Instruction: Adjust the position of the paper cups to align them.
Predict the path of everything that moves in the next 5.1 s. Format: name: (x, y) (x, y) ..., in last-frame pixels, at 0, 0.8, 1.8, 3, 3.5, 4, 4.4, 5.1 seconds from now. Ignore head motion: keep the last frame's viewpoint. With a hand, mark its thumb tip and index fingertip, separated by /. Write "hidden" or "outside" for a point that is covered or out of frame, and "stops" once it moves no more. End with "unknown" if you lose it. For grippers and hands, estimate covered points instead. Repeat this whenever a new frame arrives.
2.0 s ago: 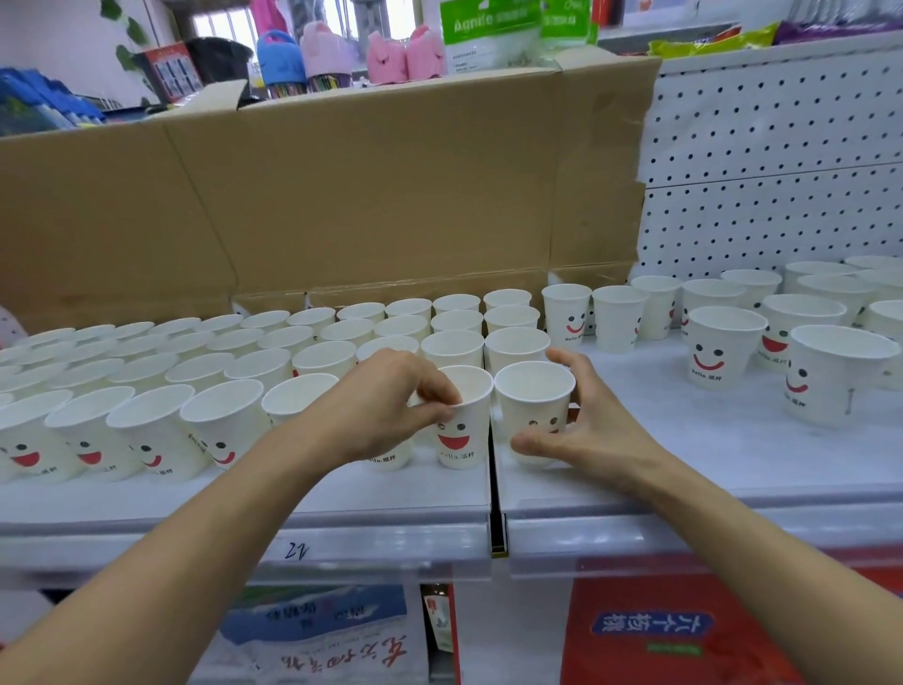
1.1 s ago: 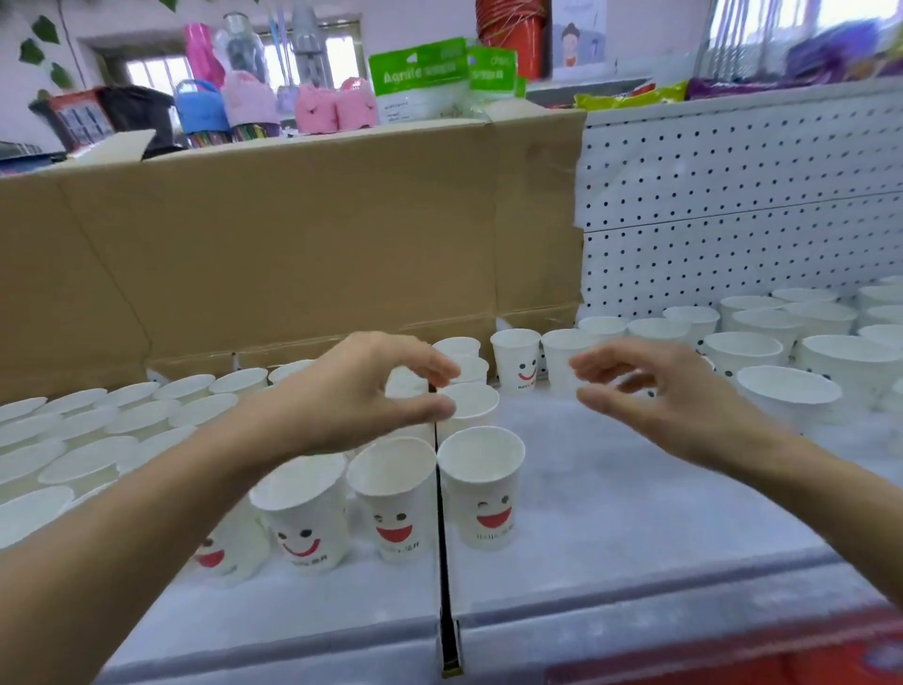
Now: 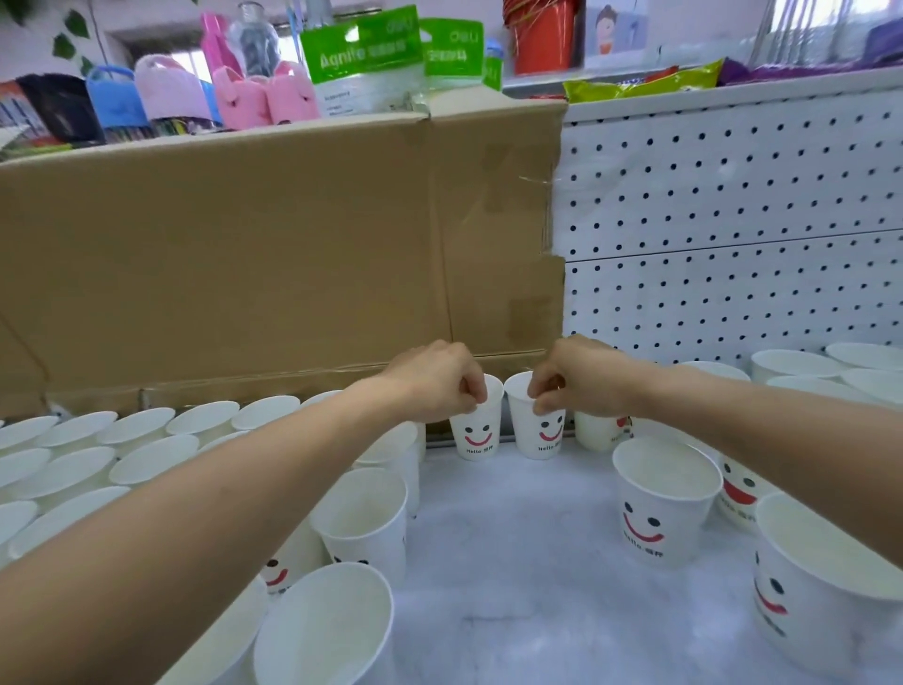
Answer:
white smiley paper cup: (665, 499) (665, 499) (498, 494) (472, 473) (476, 471) (478, 459) stops
white smiley paper cup: (830, 586) (830, 586) (612, 506) (550, 459) (550, 457) (552, 448) stops
white smiley paper cup: hidden outside outside outside outside outside outside (581, 622)
white smiley paper cup: hidden hidden hidden hidden hidden outside outside (790, 634)
left hand: (474, 401)/(484, 399) (620, 449)/(609, 390) (509, 493)/(494, 408) (472, 461)/(479, 459) (485, 458)/(485, 448) outside/(763, 516) outside (649, 681)/(588, 523)
right hand: (534, 404)/(534, 404) (713, 462)/(639, 399) (640, 525)/(580, 426) (528, 481)/(564, 413) (532, 486)/(561, 421) outside/(888, 576) outside (745, 674)/(769, 536)

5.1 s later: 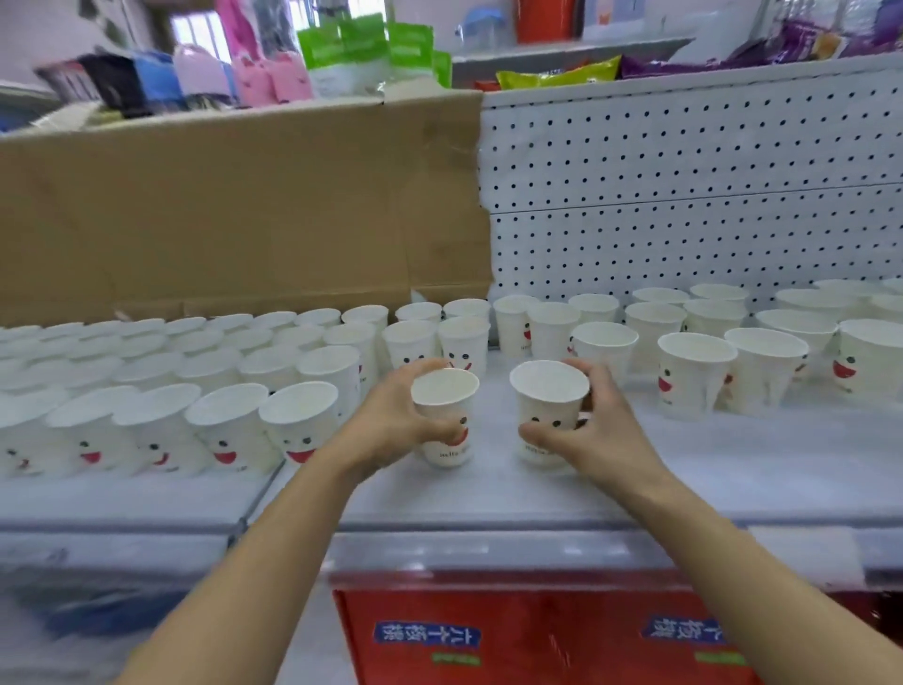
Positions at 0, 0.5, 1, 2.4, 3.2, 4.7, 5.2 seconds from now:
white smiley paper cup: (446, 415) (438, 412) (404, 389) (397, 370) stops
white smiley paper cup: (549, 411) (506, 401) (471, 383) (461, 368) stops
white smiley paper cup: (604, 350) (604, 350) (604, 350) (604, 354) (413, 432) (377, 429) (377, 433)
white smiley paper cup: (694, 371) (694, 371) (694, 371) (694, 368) (507, 427) (451, 424) (444, 423)
left hand: (469, 432)/(456, 362) (430, 411)/(429, 388) (376, 368)/(394, 376) (646, 362)/(562, 308) (469, 427)/(380, 386) (347, 417)/(361, 419) (390, 319)/(409, 298)
right hand: (522, 431)/(554, 367) (481, 416)/(517, 360) (452, 398)/(481, 355) (661, 372)/(735, 322) (494, 447)/(499, 361) (432, 452)/(458, 403) (549, 369)/(552, 341)

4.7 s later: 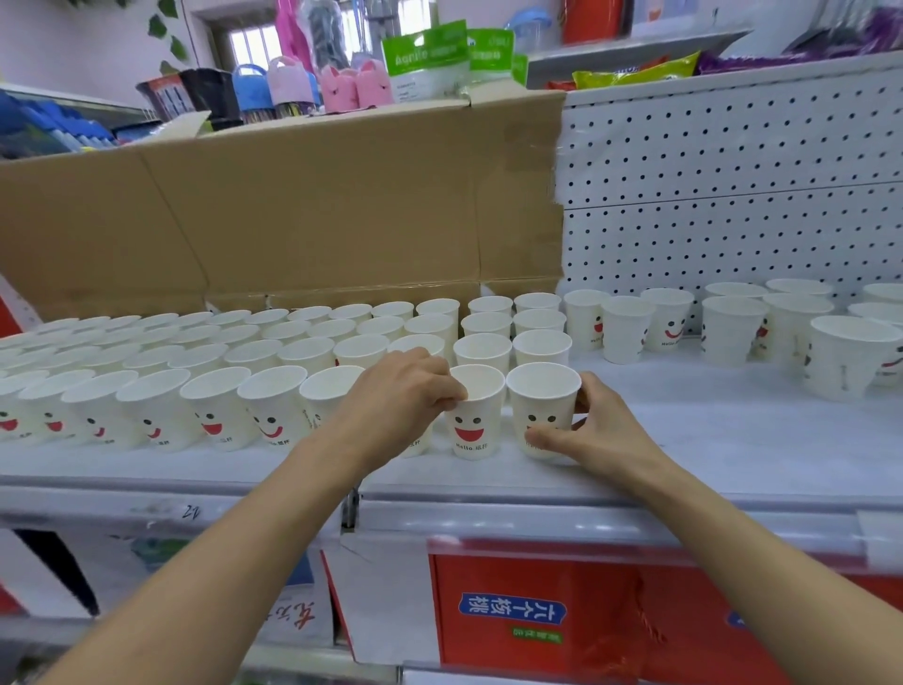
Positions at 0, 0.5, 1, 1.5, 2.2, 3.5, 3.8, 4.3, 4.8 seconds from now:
white smiley paper cup: (586, 318) (586, 318) (586, 318) (591, 320) (592, 318) (601, 296) stops
white smiley paper cup: (666, 316) (666, 316) (668, 313) (671, 309) (639, 317) (642, 298) stops
white smiley paper cup: (625, 328) (625, 328) (623, 330) (680, 372) (680, 372) (616, 349) (609, 343) (606, 336) (602, 336)
white smiley paper cup: (732, 328) (732, 328) (732, 328) (732, 328) (732, 328) (679, 335) (668, 342) (659, 339) (657, 335)
left hand: (451, 397)/(462, 398) (508, 302)/(519, 284) (594, 272)/(599, 268) (617, 294)/(596, 298) (588, 303)/(594, 301) (666, 319)/(637, 311) (610, 332)/(616, 328) (622, 297)/(613, 302) (606, 330)/(610, 328)
right hand: (528, 431)/(549, 387) (647, 354)/(647, 329) (636, 321)/(624, 312) (673, 290)/(681, 292) (640, 301)/(654, 302) (687, 319)/(679, 266) (668, 342)/(665, 291) (648, 350)/(671, 292) (644, 349)/(662, 319)

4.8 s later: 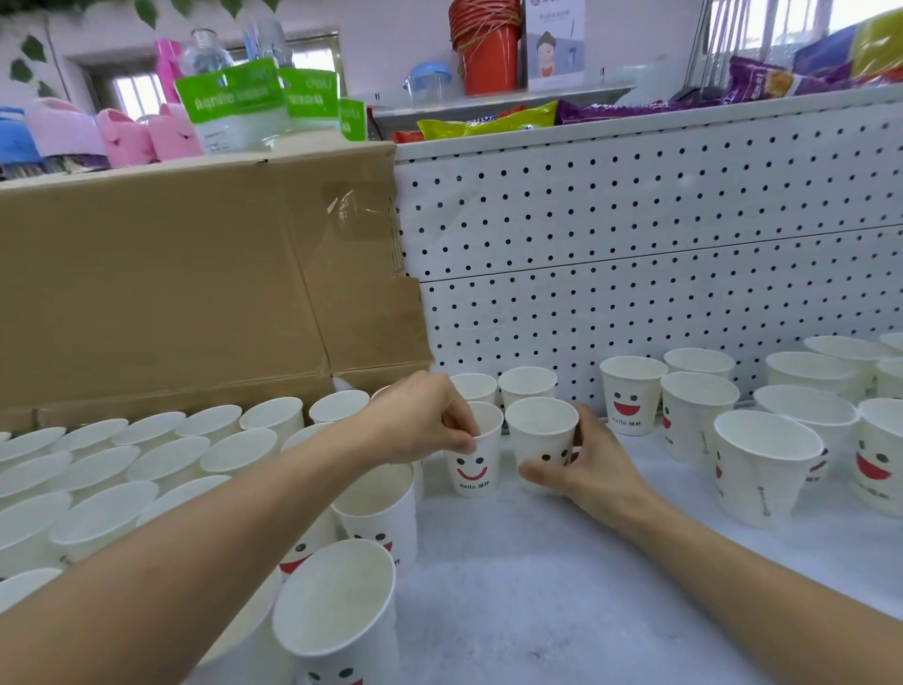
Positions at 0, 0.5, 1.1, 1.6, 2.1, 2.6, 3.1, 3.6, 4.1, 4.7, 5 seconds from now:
white smiley paper cup: hidden hidden outside outside (900, 579) (558, 562) (543, 562) stops
white smiley paper cup: hidden hidden outside outside outside (816, 571) (644, 544) stops
left hand: (471, 446)/(477, 443) (471, 446)/(476, 443) (684, 603)/(621, 441) outside outside/(879, 480) (629, 598)/(559, 491) (578, 569)/(557, 479) (440, 403)/(451, 404) (468, 440)/(477, 433) (443, 361)/(453, 358) (446, 384)/(453, 373)
right hand: (524, 465)/(546, 419) (522, 468)/(546, 421) (655, 491)/(649, 447) outside outside (803, 620)/(832, 501) (631, 588)/(655, 442) (604, 423)/(593, 408) (531, 443)/(525, 377) (538, 362)/(537, 360) (532, 365)/(549, 379)

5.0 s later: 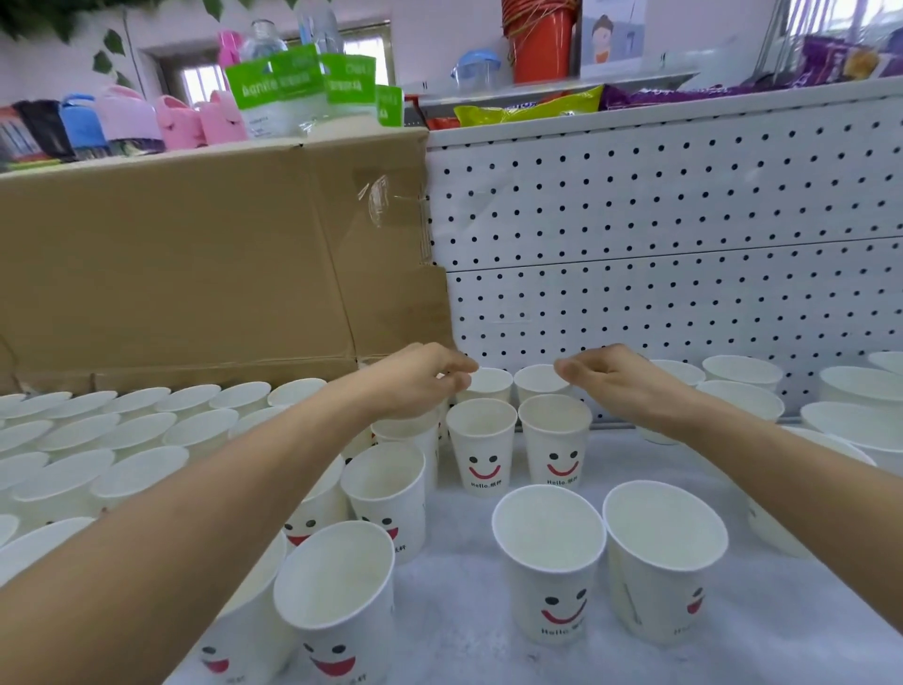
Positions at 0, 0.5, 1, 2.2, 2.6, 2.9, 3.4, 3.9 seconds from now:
white smiley paper cup: (549, 561) (552, 579) (493, 511) stops
white smiley paper cup: (662, 558) (659, 562) (581, 519) (573, 493) stops
white smiley paper cup: (797, 494) (797, 494) (797, 494) (797, 494) (797, 494) (818, 498) (594, 636) (548, 661)
white smiley paper cup: outside outside outside outside outside outside (782, 648) (712, 626)
left hand: (465, 376)/(474, 366) (621, 574)/(579, 474) (496, 454)/(504, 438) (600, 520)/(586, 405) (894, 524)/(745, 395) outside/(776, 419) (668, 666)/(599, 519) outside/(577, 604)
right hand: (555, 362)/(573, 378) (695, 581)/(593, 458) (576, 576)/(597, 434) (642, 531)/(653, 471) outside outside (793, 682)/outside outside/(718, 512)

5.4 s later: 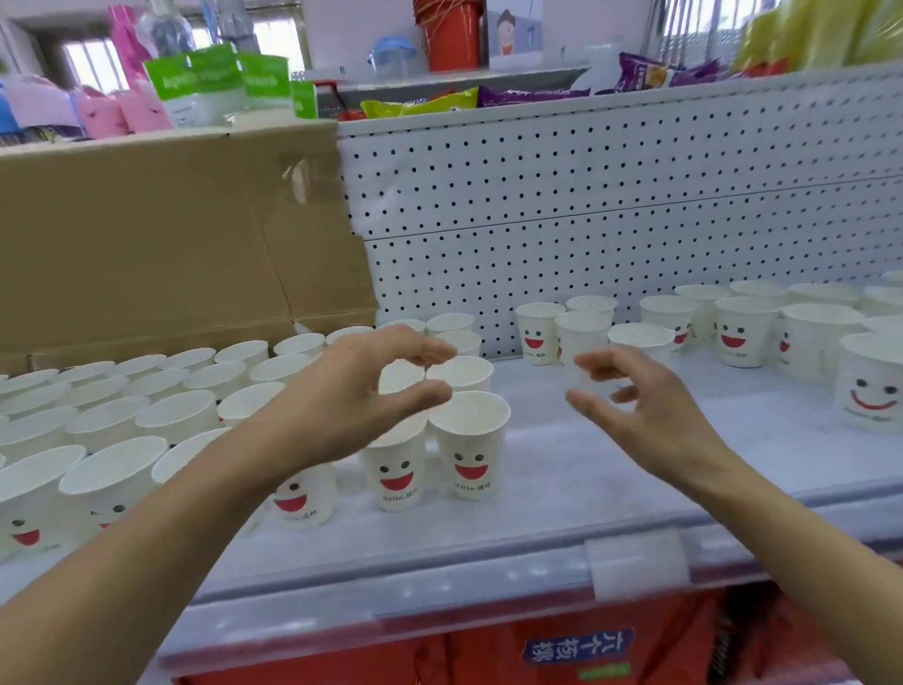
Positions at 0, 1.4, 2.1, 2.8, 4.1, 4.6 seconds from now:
white smiley paper cup: (538, 332) (517, 321) (538, 305) (577, 276) stops
white smiley paper cup: (591, 306) (554, 324) (559, 314) (566, 302) stops
white smiley paper cup: (581, 338) (581, 338) (581, 338) (581, 338) (518, 352) (529, 342)
white smiley paper cup: (642, 346) (642, 346) (642, 346) (623, 364) (566, 351) (569, 347)
left hand: (455, 387)/(466, 351) (498, 326)/(505, 323) (606, 325)/(622, 312) (553, 285)/(553, 291) (514, 345)/(518, 343) (546, 330)/(547, 291)
right hand: (567, 393)/(575, 358) (568, 320)/(583, 318) (625, 295)/(612, 284) (625, 377)/(601, 295) (560, 376)/(562, 347) (576, 362)/(590, 329)

